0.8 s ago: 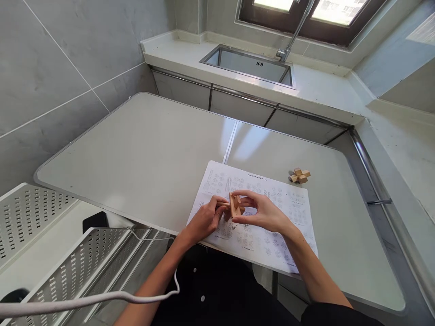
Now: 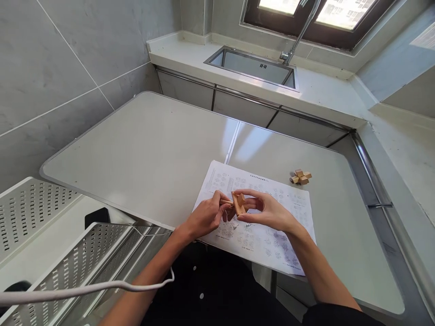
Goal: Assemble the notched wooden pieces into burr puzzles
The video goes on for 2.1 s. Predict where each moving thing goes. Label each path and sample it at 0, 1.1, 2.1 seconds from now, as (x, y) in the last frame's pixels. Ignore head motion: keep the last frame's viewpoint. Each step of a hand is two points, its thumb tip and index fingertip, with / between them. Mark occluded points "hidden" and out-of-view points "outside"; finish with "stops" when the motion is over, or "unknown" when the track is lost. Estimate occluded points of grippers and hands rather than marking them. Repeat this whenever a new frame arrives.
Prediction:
partly assembled wooden burr puzzle: (237, 205) (251, 214) (323, 188)
left hand: (229, 205)/(227, 208) (245, 214)/(244, 203) (200, 200)/(201, 190)
right hand: (238, 219)/(233, 194) (243, 237)/(243, 204) (320, 188)/(327, 190)

